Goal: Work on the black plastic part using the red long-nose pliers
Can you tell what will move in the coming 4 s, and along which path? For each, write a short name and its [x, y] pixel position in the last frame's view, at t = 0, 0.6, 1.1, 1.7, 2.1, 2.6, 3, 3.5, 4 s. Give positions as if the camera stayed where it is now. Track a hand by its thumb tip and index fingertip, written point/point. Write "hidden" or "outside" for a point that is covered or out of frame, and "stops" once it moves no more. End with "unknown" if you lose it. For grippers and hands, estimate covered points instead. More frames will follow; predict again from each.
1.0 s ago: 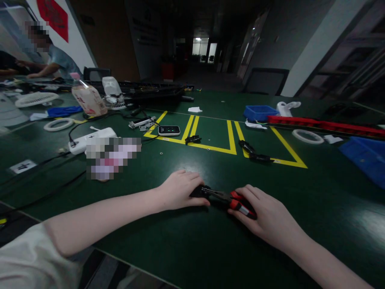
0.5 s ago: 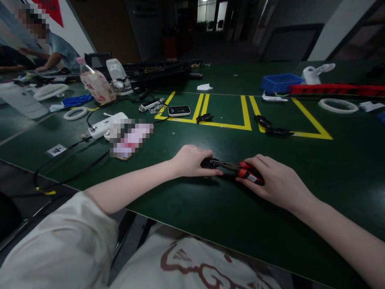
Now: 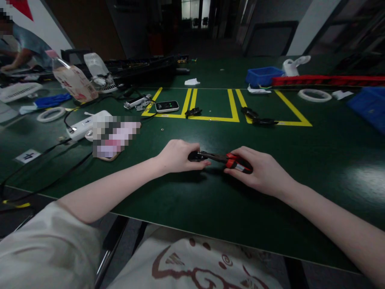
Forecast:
red long-nose pliers: [229, 161] [228, 160] [232, 160] [231, 161] [233, 162] [231, 156] [228, 150] stops
black plastic part: [196, 157] [195, 156] [198, 155] [199, 156] [198, 154] [198, 150] [196, 145] stops
left hand: [209, 163]/[194, 158] [209, 168]/[195, 158] [211, 169]/[199, 158] [211, 166]/[202, 158] [211, 167]/[204, 159] [212, 159]/[204, 154] [211, 152]/[203, 149] [210, 152]/[203, 148] [210, 155]/[203, 148]
right hand: [226, 168]/[228, 160] [226, 167]/[227, 158] [230, 167]/[231, 156] [230, 167]/[231, 156] [232, 168]/[232, 156] [229, 162]/[230, 152] [227, 156]/[227, 145] stops

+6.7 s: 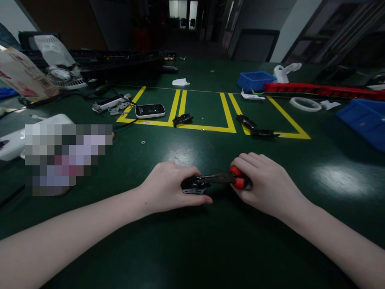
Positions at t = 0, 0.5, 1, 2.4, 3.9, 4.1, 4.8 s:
right hand: [238, 180]/[235, 176] [236, 182]/[235, 179] [238, 183]/[237, 182] [238, 187]/[241, 187] [241, 188]/[241, 186] stops

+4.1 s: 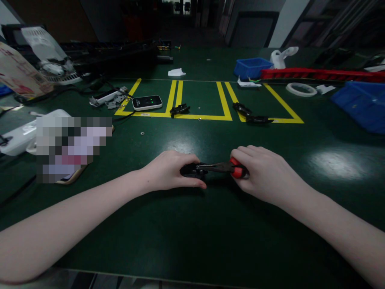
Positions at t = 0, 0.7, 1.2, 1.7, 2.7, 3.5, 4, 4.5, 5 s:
right hand: [236, 173]/[234, 169] [238, 172]/[237, 169] [239, 171]/[238, 168] [237, 173]/[235, 170] [238, 172]/[237, 170] [239, 173]/[235, 166] [243, 173]/[241, 169] [243, 169]/[240, 164] [239, 171]/[237, 168]

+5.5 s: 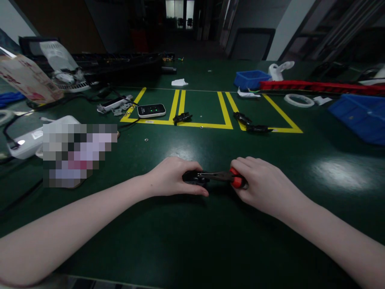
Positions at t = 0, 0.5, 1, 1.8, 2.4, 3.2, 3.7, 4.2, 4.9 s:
red long-nose pliers: [230, 177] [232, 174] [238, 171] [234, 176] stops
right hand: [236, 181]/[235, 180] [242, 178]/[239, 176] [246, 177]/[245, 174] [240, 181]/[238, 177] [241, 184]/[239, 179] [243, 184]/[238, 176] [245, 180]/[240, 175] [240, 182]/[240, 180] [240, 183]/[240, 184]

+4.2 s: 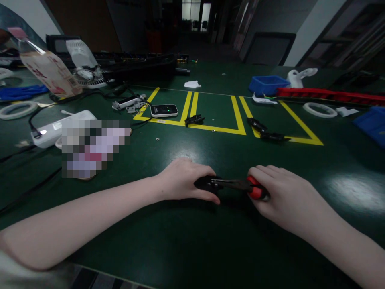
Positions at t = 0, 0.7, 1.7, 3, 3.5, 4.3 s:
black plastic part: [208, 185] [208, 188] [209, 171] [206, 182] stops
left hand: [219, 205]/[212, 181] [218, 208]/[218, 188] [213, 190]/[223, 154] [219, 203]/[220, 168] stops
right hand: [253, 193]/[253, 190] [253, 193]/[253, 194] [256, 185]/[255, 183] [248, 193]/[244, 188] [249, 192]/[247, 191] [252, 193]/[249, 190]

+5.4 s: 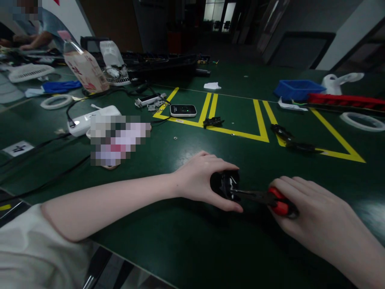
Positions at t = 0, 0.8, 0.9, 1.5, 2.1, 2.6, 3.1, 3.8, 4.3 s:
red long-nose pliers: [269, 198] [269, 200] [271, 200] [267, 198] [265, 195] [273, 188] [284, 188] [301, 202] [315, 183]
black plastic part: [226, 185] [230, 186] [233, 187] [235, 185] [232, 189] [234, 188] [252, 158] [305, 141] [314, 144]
left hand: [241, 216]/[243, 171] [241, 217]/[244, 173] [239, 217]/[245, 172] [233, 207]/[243, 169] [232, 210]/[241, 175] [235, 212]/[240, 177] [247, 171]/[245, 146] [302, 155]/[288, 127] [218, 130]/[217, 124]
right hand: [279, 207]/[270, 196] [281, 206]/[277, 202] [286, 204]/[279, 199] [280, 203]/[275, 201] [272, 202]/[273, 202] [270, 195]/[267, 187] [269, 200]/[274, 189] [285, 197]/[290, 197] [290, 193]/[296, 171]

